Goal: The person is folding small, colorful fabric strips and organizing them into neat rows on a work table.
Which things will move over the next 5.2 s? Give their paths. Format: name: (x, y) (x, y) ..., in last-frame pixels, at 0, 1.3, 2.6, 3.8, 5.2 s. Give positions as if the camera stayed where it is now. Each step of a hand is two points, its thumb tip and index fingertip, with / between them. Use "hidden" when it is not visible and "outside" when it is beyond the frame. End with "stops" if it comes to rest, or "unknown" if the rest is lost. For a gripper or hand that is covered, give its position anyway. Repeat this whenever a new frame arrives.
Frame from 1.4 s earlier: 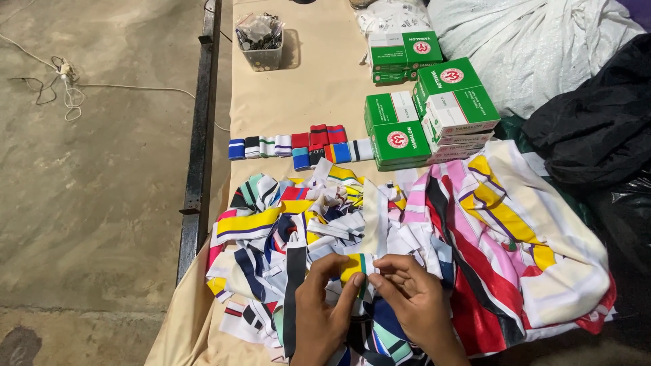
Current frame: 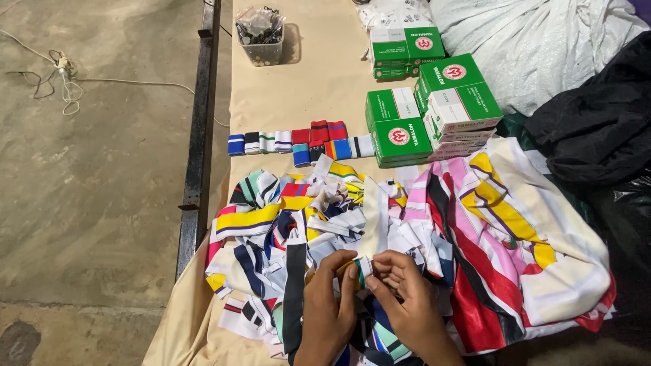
yellow, green and white fabric strip: (362, 266) (364, 270) (370, 274) (370, 264) (382, 279)
left hand: (351, 268)/(354, 254) (356, 275)/(356, 264) (361, 280)/(363, 272) (366, 268)/(362, 263) (389, 293)/(389, 285)
right hand: (370, 282)/(375, 259) (380, 274)/(373, 264) (384, 280)/(377, 274) (380, 287)/(378, 271) (402, 297)/(394, 288)

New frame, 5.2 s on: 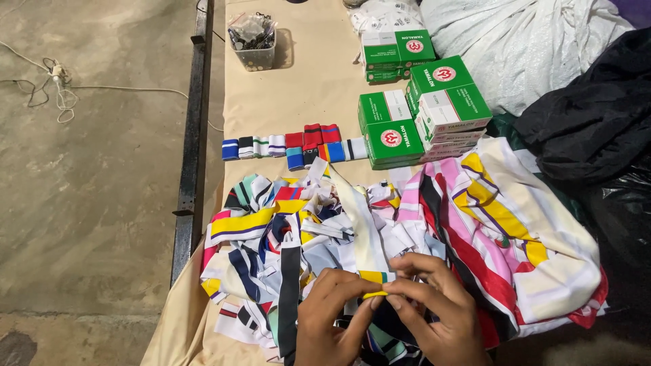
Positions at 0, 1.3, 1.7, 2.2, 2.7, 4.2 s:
yellow, green and white fabric strip: (373, 280) (367, 256) (367, 251) (368, 255) (373, 260) (368, 250)
left hand: (380, 293)/(380, 285) (367, 264)/(369, 261) (366, 263)/(367, 253) (366, 261)/(368, 255) (370, 266)/(368, 252) (369, 267)/(372, 253)
right hand: (393, 297)/(385, 288) (376, 258)/(375, 250) (378, 266)/(372, 254) (379, 264)/(374, 255) (385, 266)/(381, 258) (378, 266)/(372, 256)

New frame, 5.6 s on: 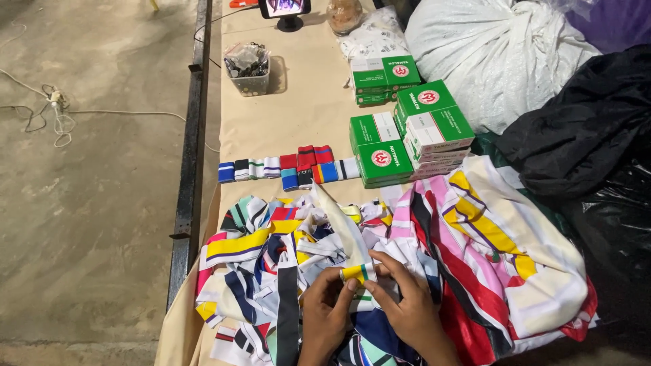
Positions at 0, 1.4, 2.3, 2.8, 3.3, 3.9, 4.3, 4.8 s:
yellow, green and white fabric strip: (358, 271) (357, 285) (356, 276) (355, 273) (355, 272) (358, 289) (359, 279) (355, 278)
left hand: (355, 279)/(356, 274) (368, 291)/(351, 251) (352, 280)/(351, 274) (356, 287)/(355, 285) (355, 285)/(355, 274) (365, 290)/(357, 256) (354, 285)/(353, 279) (350, 285)/(335, 265)
right hand: (369, 284)/(371, 253) (369, 288)/(365, 281) (369, 290)/(374, 260) (374, 285)/(368, 279) (370, 286)/(363, 272) (373, 291)/(365, 283) (369, 289)/(365, 267) (369, 297)/(367, 283)

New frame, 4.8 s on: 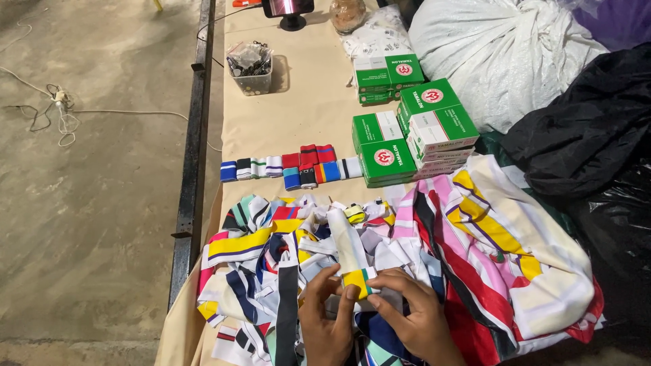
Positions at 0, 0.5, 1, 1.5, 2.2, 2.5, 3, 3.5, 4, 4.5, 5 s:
yellow, green and white fabric strip: (358, 280) (362, 282) (369, 287) (356, 285) (355, 285) (354, 281) (356, 280) (356, 283) (356, 288) (350, 283) (360, 273)
left hand: (353, 286)/(338, 266) (369, 296)/(363, 280) (359, 294)/(347, 254) (358, 290)/(359, 279) (353, 292)/(352, 284) (355, 287)/(343, 267) (358, 297)/(360, 287) (354, 296)/(352, 285) (352, 295)/(351, 287) (348, 286)/(346, 281) (359, 287)/(363, 282)
right hand: (372, 298)/(370, 285) (375, 294)/(369, 284) (377, 290)/(371, 279) (370, 289)/(360, 277) (367, 296)/(363, 273) (369, 298)/(374, 267) (372, 296)/(368, 285) (371, 292)/(368, 285) (368, 292)/(361, 277) (364, 292)/(361, 270) (377, 281)/(369, 274)

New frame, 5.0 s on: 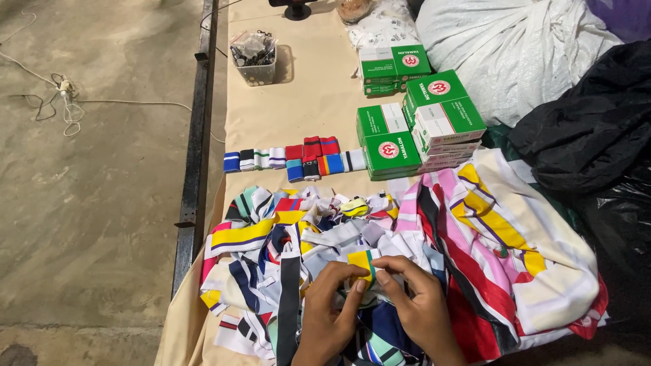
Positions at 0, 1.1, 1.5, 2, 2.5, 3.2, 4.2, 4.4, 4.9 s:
left hand: (362, 279)/(366, 274) (360, 274)/(362, 277) (352, 274)/(350, 268) (353, 274)/(360, 266) (358, 276)/(359, 263) (363, 279)/(366, 274) (365, 281)/(362, 264) (362, 279)/(360, 265) (364, 277)/(365, 274)
right hand: (380, 274)/(372, 266) (376, 277)/(367, 258) (370, 282)/(373, 246) (378, 274)/(375, 263) (374, 275)/(369, 262) (377, 279)/(369, 269) (378, 282)/(371, 268) (374, 283)/(370, 269) (376, 281)/(369, 263)

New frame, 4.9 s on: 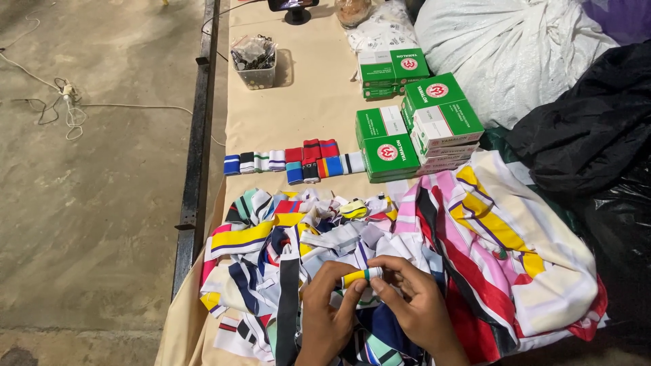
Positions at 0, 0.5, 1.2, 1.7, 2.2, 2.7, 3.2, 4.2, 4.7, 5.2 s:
right hand: (375, 281)/(368, 264) (375, 279)/(372, 254) (368, 277)/(361, 247) (374, 283)/(370, 257) (373, 282)/(366, 269) (382, 271)/(374, 250) (378, 273)/(371, 253) (370, 276)/(368, 275) (377, 279)/(371, 266) (375, 282)/(372, 278)

